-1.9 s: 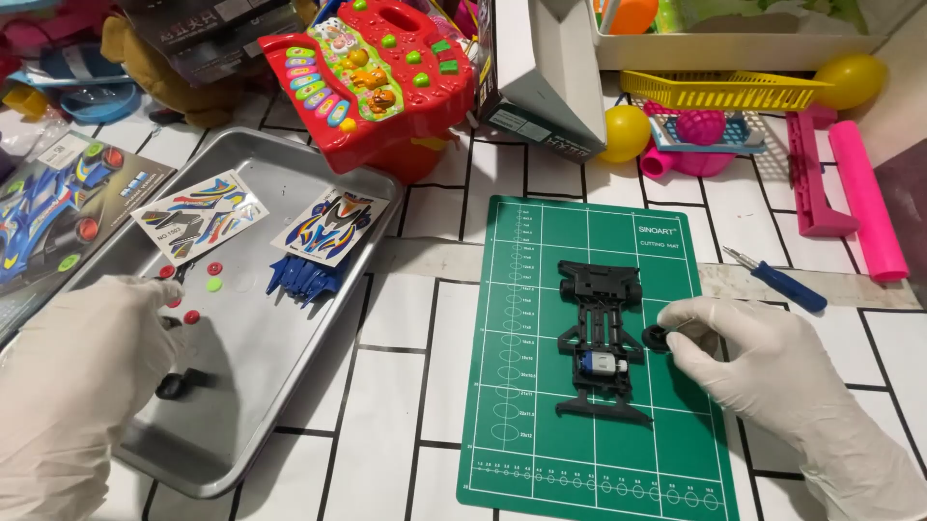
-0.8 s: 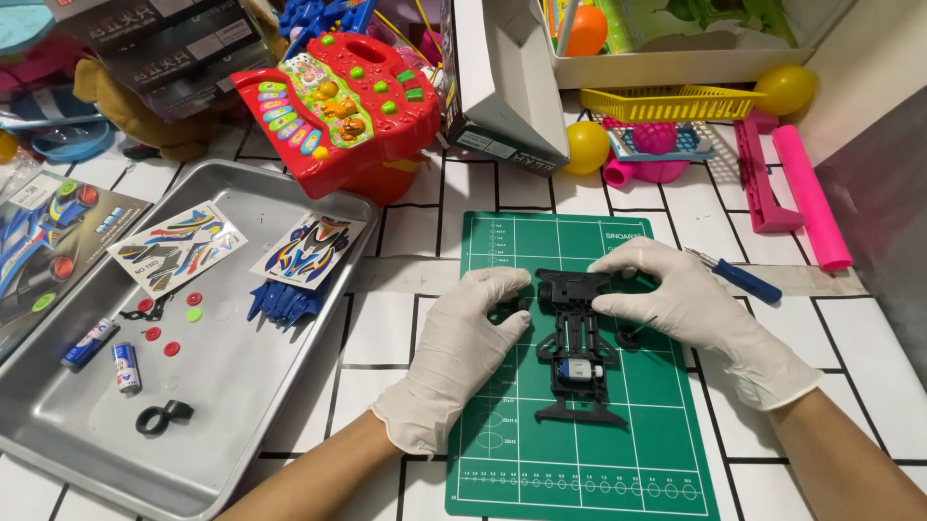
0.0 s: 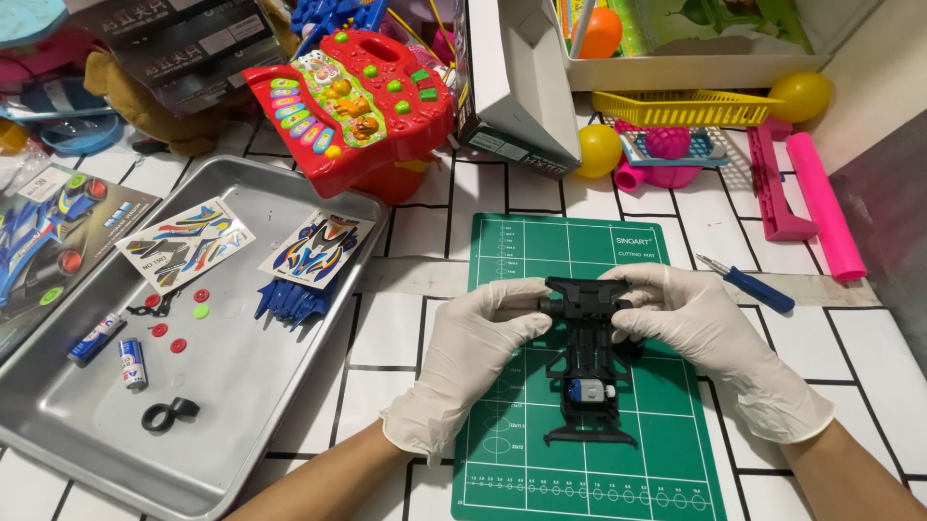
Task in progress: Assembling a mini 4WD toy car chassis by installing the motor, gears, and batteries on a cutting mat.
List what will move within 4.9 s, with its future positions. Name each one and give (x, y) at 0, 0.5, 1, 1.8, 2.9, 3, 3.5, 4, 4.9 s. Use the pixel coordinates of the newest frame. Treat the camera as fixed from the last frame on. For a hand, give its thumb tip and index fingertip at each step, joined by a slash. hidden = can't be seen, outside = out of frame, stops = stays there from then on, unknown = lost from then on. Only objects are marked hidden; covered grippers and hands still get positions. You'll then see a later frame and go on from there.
black toy car chassis with motor: (588, 359) (588, 364) (588, 366) (587, 372) stops
black rubber tire: (547, 307) (552, 312) (551, 315) (551, 320) stops
left hand: (550, 323)/(549, 288) (550, 330)/(544, 293) (551, 331)/(546, 298) (553, 337)/(545, 305) (550, 339)/(545, 307) (550, 341)/(546, 311) stops
right hand: (615, 322)/(602, 279) (613, 326)/(601, 289) (611, 331)/(596, 292) (611, 337)/(594, 293) stops

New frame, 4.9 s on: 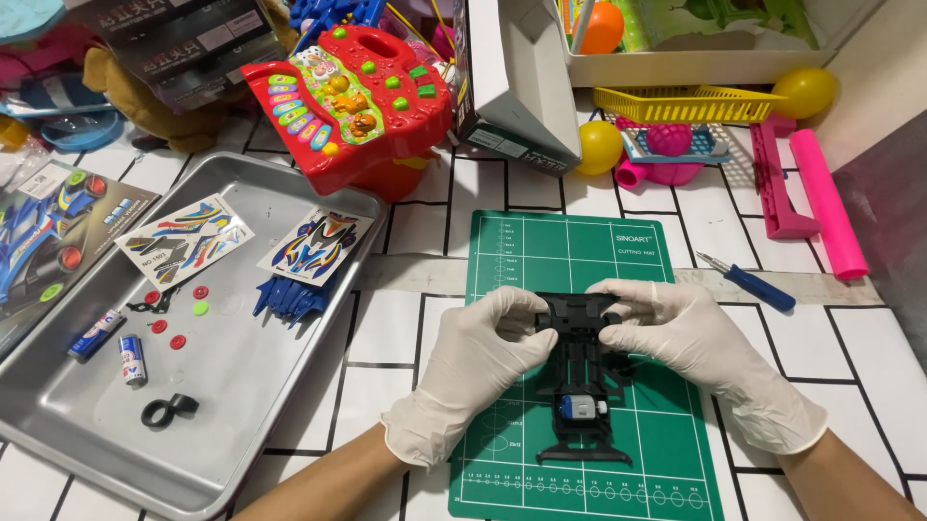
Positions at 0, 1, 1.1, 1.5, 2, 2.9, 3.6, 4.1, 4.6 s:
black toy car chassis with motor: (579, 373) (557, 349) (552, 344) stops
black wheel with metal axle: (621, 368) (621, 368) (621, 368) (625, 362) (640, 367) (623, 372) (612, 379) (606, 378) (603, 377)
black rubber tire: (542, 320) (521, 298) (516, 292) stops
left hand: (551, 335)/(546, 315) (530, 313)/(526, 282) (524, 306)/(517, 276) (553, 346)/(537, 295) (557, 432)/(563, 346) (565, 427)/(568, 344) (555, 427)/(561, 345) stops
right hand: (603, 338)/(588, 293) (636, 325)/(617, 323) (644, 359)/(615, 347) (626, 368)/(621, 367) (643, 377)/(621, 371) (609, 389)/(600, 377) (607, 405)/(586, 375) (603, 401)/(592, 367) (601, 398)/(589, 367)

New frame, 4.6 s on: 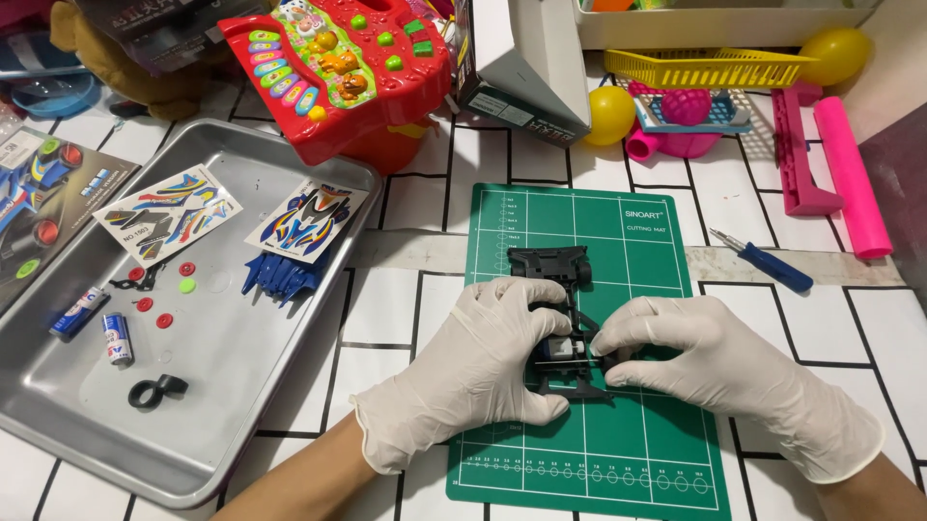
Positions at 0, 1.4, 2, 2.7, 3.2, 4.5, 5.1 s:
black wheel with metal axle: (611, 363) (602, 360) (599, 357) (601, 355) (601, 356) (608, 355) (637, 352)
black wheel without axle: (172, 386) hidden (171, 388) (236, 368) (256, 344) (501, 353) hidden
left hand: (560, 410)/(567, 328) (249, 259)/(242, 230) (165, 423)/(173, 382) (215, 378)/(218, 372) (250, 370)/(254, 336) (528, 383)/(518, 341) (533, 405)/(537, 315)
right hand: (608, 383)/(596, 351) (609, 379)/(597, 349) (610, 379)/(594, 348) (609, 375)/(591, 344) (608, 378)/(592, 340) (609, 375)/(580, 341) (633, 367)/(599, 349)

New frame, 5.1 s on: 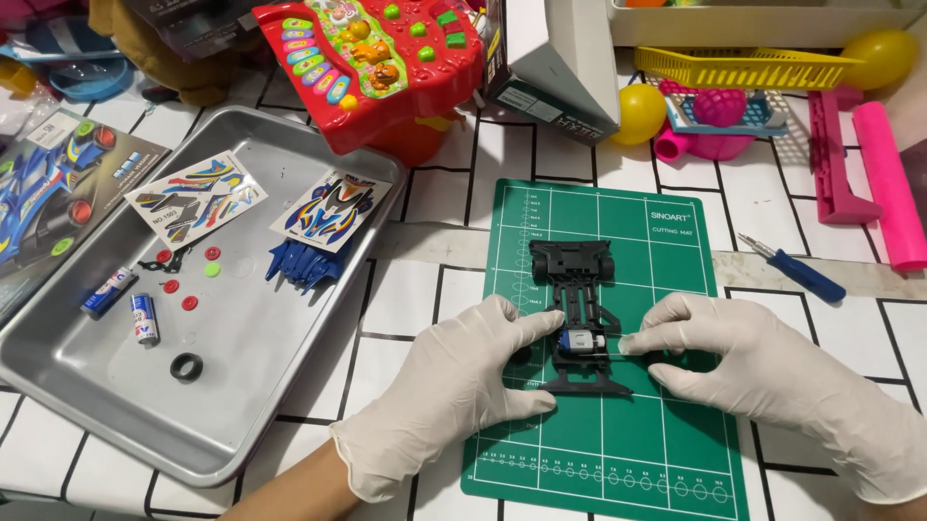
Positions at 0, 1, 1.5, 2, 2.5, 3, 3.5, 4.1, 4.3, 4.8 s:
black rubber tire: (539, 268) (539, 268) (539, 268) (539, 268) (539, 268) (539, 268) (539, 268) (539, 268) (539, 268) (539, 242)
small green gear: (211, 269) (211, 269) (211, 269) (211, 269) (211, 269) (211, 269) (211, 269) (211, 269) (587, 355) (580, 344)
left hand: (552, 406)/(558, 315) (189, 275)/(198, 266) (175, 278)/(212, 277) (525, 385)/(566, 354) (590, 327)/(575, 356) (585, 328)/(583, 355) (591, 328)/(576, 360) (599, 380)/(548, 280) (591, 370)/(549, 280) (593, 357)/(589, 301)
right hand: (655, 373)/(620, 352) (679, 378)/(643, 361) (677, 380)/(642, 362) (674, 377)/(643, 360) (673, 378)/(645, 361) (673, 379)/(642, 361) (674, 380)/(641, 362) (673, 376)/(640, 360) (668, 375)/(637, 358) (668, 368)/(643, 348)

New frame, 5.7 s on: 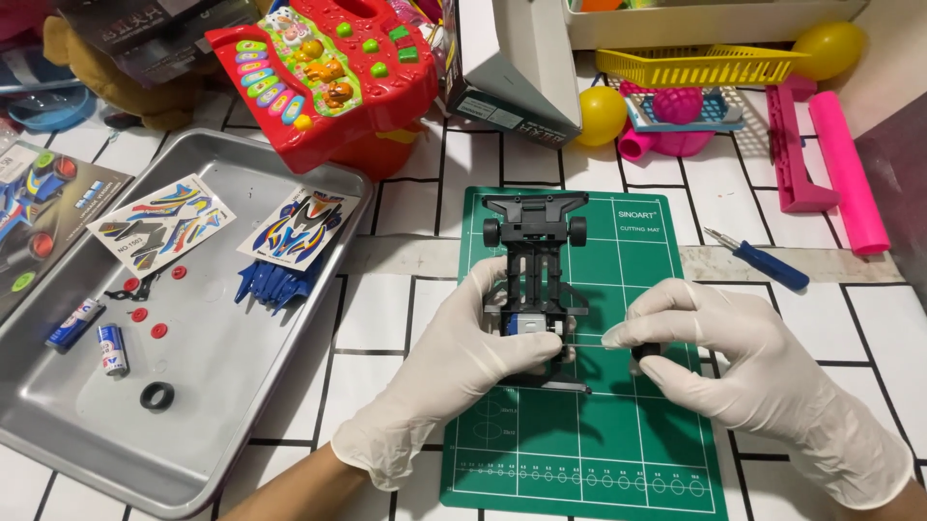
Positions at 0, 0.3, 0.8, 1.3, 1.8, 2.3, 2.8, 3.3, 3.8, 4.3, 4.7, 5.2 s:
black toy car chassis with motor: (535, 289) (536, 289) (543, 299) (548, 306) (547, 307) (549, 309) (552, 318) (546, 308) (546, 311) (551, 315) (551, 315) (542, 305)
black rubber tire: (491, 233) (491, 233) (499, 243) (508, 248) (506, 252) (511, 255) (516, 261) (506, 250) (510, 255) (515, 257) (516, 257) (502, 247)
left hand: (563, 343)/(545, 273) (561, 342)/(548, 272) (569, 353)/(549, 280) (569, 363)/(555, 280) (569, 362)/(554, 285) (569, 366)/(558, 294) (569, 375)/(566, 315) (570, 367)/(568, 294) (570, 372)/(560, 298) (568, 378)/(564, 309) (569, 380)/(567, 311) (558, 359)/(560, 292)
right hand: (643, 356)/(613, 341) (628, 358)/(606, 335) (603, 358)/(600, 352) (605, 370)/(590, 353) (595, 373)/(584, 356) (596, 373)/(586, 354) (610, 375)/(585, 363) (612, 365)/(589, 348) (608, 371)/(585, 357) (604, 375)/(583, 360) (598, 381)/(586, 360) (591, 369)/(584, 362)

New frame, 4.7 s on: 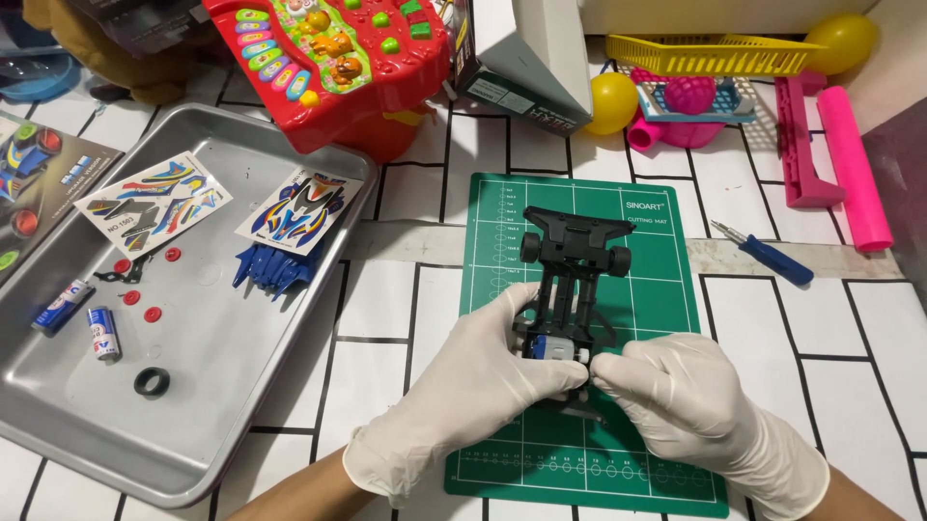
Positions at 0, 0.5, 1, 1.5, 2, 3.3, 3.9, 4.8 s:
black toy car chassis with motor: (566, 307) (558, 296) (557, 302) (560, 305) (545, 284) (528, 283) (544, 295) (546, 292)
black wheel with metal axle: hidden hidden hidden hidden (665, 331) (641, 336) (609, 351) (616, 345)
black rubber tire: (530, 246) (516, 236) (516, 245) (517, 251) (494, 234) (476, 234) (495, 244) (497, 242)
small green gear: hidden (578, 358) (574, 356) (580, 355) (578, 339) hidden (582, 351) (578, 346)
left hand: (584, 373)/(580, 303) (574, 352)/(574, 283) (579, 368)/(573, 299) (586, 368)/(577, 304) (561, 319)/(563, 275) (566, 343)/(546, 280) (576, 356)/(559, 297) (553, 324)/(569, 296)
right hand: (608, 373)/(598, 352) (603, 362)/(596, 355) (600, 367)/(593, 356) (601, 369)/(599, 359) (650, 343)/(637, 311) (641, 358)/(644, 328) (614, 374)/(613, 340) (622, 363)/(621, 334)

